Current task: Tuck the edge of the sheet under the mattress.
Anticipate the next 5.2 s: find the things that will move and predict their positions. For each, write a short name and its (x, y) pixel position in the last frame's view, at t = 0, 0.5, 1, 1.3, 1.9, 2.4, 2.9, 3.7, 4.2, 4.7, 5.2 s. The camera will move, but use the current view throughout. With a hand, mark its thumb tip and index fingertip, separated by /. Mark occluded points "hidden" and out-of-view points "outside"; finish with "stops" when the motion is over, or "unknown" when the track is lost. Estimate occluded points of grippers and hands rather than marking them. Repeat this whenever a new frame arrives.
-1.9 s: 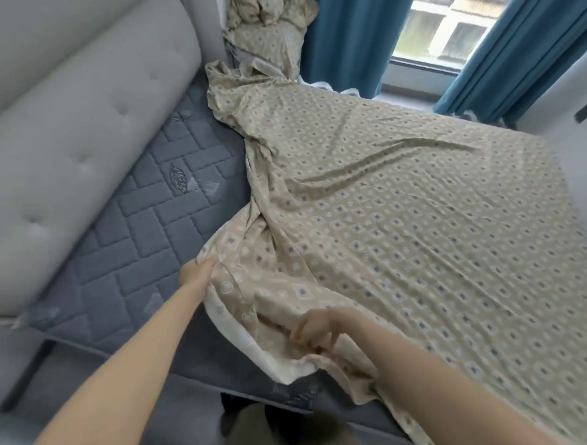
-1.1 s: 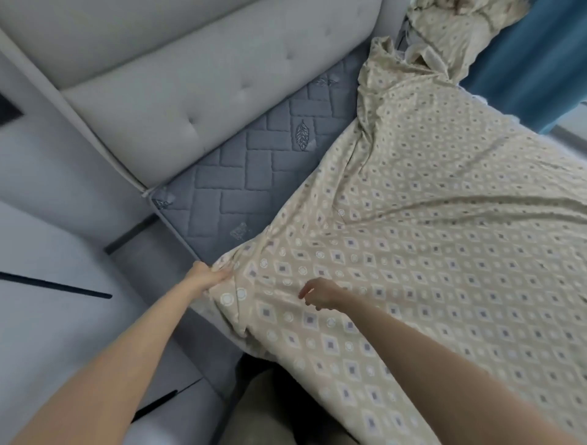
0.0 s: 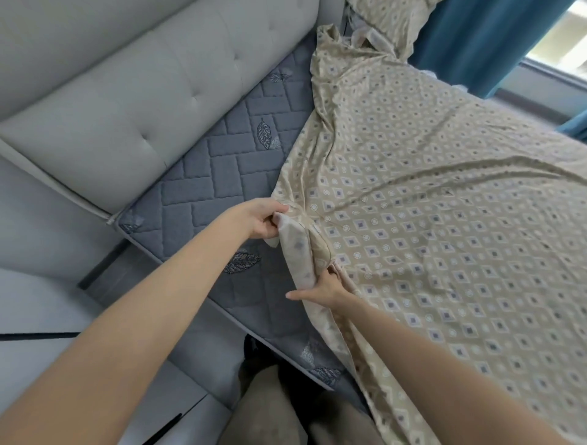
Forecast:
beige diamond-patterned bed sheet: (440, 206) (419, 208) (338, 223) (309, 239) (300, 252) (337, 222) (359, 188) (336, 196) (327, 179) (235, 174) (188, 170)
left hand: (287, 212)/(294, 215) (237, 236)/(231, 237) (167, 281)/(163, 285) (183, 298)/(166, 302) (154, 332)/(148, 320) (190, 280)/(188, 272) (206, 235)/(209, 226) (243, 240)/(242, 241) (184, 218)/(190, 217) (112, 200)/(113, 207) (32, 241)/(32, 233)
right hand: (287, 294)/(318, 272) (267, 307)/(269, 315) (206, 367)/(221, 362) (203, 364)/(216, 361) (219, 368)/(219, 358) (267, 310)/(262, 308) (288, 252)/(280, 249) (260, 216)/(256, 214) (255, 208)/(250, 201) (176, 193)/(171, 190) (145, 193)/(147, 192)

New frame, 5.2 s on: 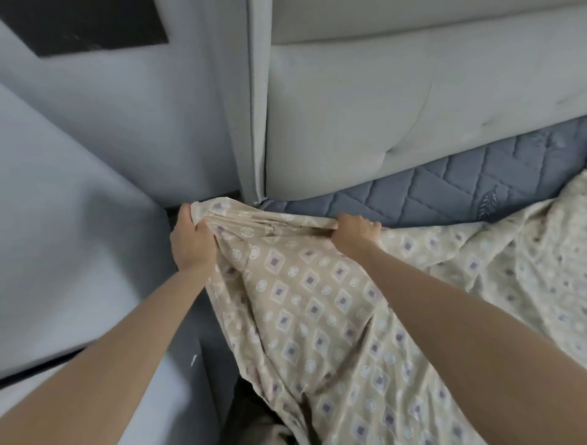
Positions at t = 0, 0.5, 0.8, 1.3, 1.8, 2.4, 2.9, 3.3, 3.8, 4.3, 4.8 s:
beige diamond-patterned bed sheet: (459, 280) (429, 244) (434, 243) (433, 239) (417, 231) (391, 240) (387, 241) (465, 289) stops
left hand: (193, 223)/(196, 205) (246, 249)/(209, 189) (258, 212)/(255, 221) (267, 229)/(247, 231) (227, 224)/(231, 225) (217, 221)/(217, 218) (254, 231)/(234, 208) (283, 253)/(285, 241) (399, 394)/(392, 370) outside outside
right hand: (344, 230)/(341, 224) (277, 183)/(270, 178) (284, 178)/(276, 174) (319, 200)/(318, 187) (319, 227)/(324, 232) (320, 212)/(315, 204) (307, 226)/(316, 200) (345, 278)/(346, 268) outside/(474, 444) outside outside

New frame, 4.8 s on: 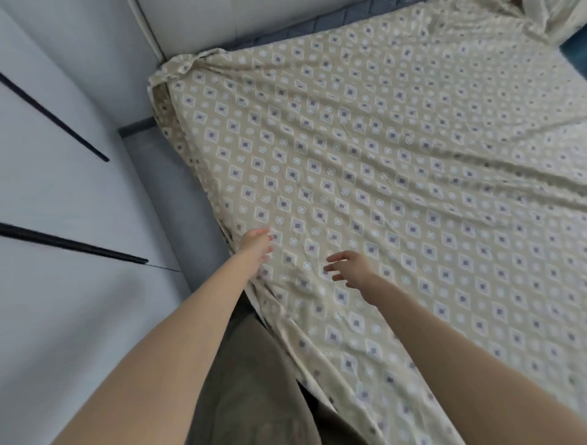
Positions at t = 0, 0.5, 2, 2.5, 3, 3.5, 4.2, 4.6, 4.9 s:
beige diamond-patterned bed sheet: (413, 174) (413, 174) (413, 174) (413, 174) outside outside outside outside outside
left hand: (266, 239)/(270, 231) (287, 339)/(292, 322) outside outside outside outside outside outside outside
right hand: (338, 265)/(328, 262) (376, 371)/(363, 366) outside outside outside outside outside outside outside

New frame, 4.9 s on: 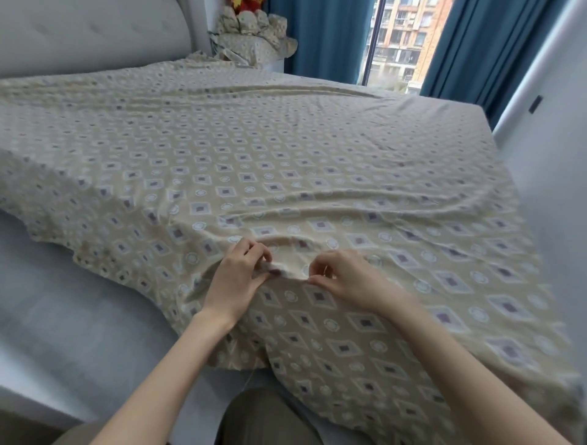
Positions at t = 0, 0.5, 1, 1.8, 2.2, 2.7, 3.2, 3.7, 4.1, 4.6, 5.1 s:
beige diamond-patterned bed sheet: (275, 161) (278, 164) (306, 175) (347, 188) (367, 193) (380, 200) (368, 204) (310, 177) (310, 177) (217, 146) (229, 147)
left hand: (275, 272)/(268, 261) (279, 288)/(275, 283) (383, 316)/(376, 293) (437, 336)/(429, 322) (468, 334)/(478, 318) (471, 349)/(475, 331) (450, 357)/(464, 340) (339, 272)/(345, 258) (196, 255)/(192, 240) (201, 256)/(189, 252) (194, 263)/(194, 264)
right hand: (306, 277)/(308, 278) (320, 295)/(318, 294) (432, 328)/(427, 317) (508, 318)/(502, 314) outside/(556, 380) outside/(574, 444) (563, 392)/(546, 411) (464, 236)/(456, 234) (267, 214)/(264, 210) (198, 218)/(188, 207) (226, 213)/(221, 202)

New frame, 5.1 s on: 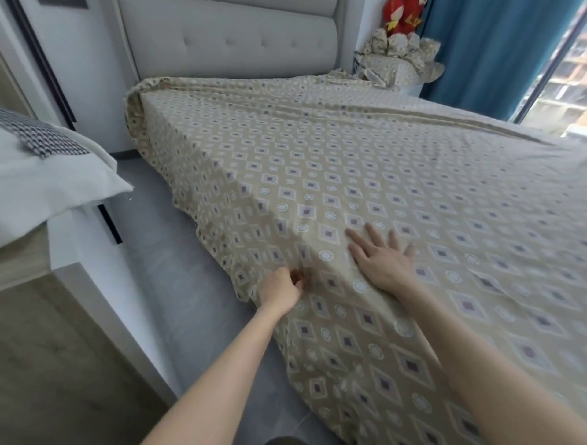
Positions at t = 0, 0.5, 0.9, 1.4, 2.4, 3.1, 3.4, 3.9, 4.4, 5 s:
beige diamond-patterned bed sheet: (381, 179) (293, 155) stops
left hand: (301, 281)/(299, 282) (248, 279)/(248, 261) (228, 246)/(231, 237) (211, 51)/(214, 66) outside outside outside outside outside outside
right hand: (352, 245)/(347, 229) (325, 223)/(321, 213) (297, 247)/(297, 224) (331, 97)/(319, 109) outside outside outside outside outside outside

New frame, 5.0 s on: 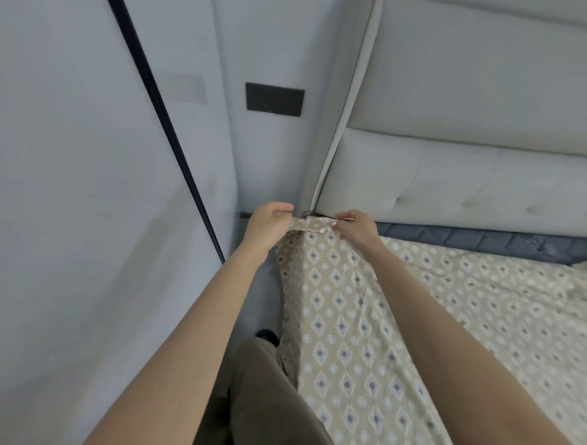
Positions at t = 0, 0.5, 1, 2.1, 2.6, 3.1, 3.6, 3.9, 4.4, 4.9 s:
beige diamond-patterned bed sheet: (449, 321) (449, 321) (449, 321) (417, 301) (410, 286) (405, 284) (401, 288) (408, 283) (406, 293) (414, 299)
left hand: (286, 215)/(294, 204) (302, 182)/(308, 177) (312, 190)/(318, 189) (362, 241)/(367, 239) (356, 253)/(361, 242) (354, 241)/(353, 229) (352, 232)/(341, 222) (350, 246)/(348, 230) (362, 259)/(366, 244) (378, 261)/(382, 249)
right hand: (341, 225)/(335, 218) (358, 209)/(352, 214) (351, 219)/(347, 224) (395, 251)/(394, 251) (410, 225)/(411, 223) (409, 232)/(413, 228) (398, 234)/(404, 227) (389, 247)/(398, 234) (406, 255)/(416, 248) (430, 242)/(427, 241)

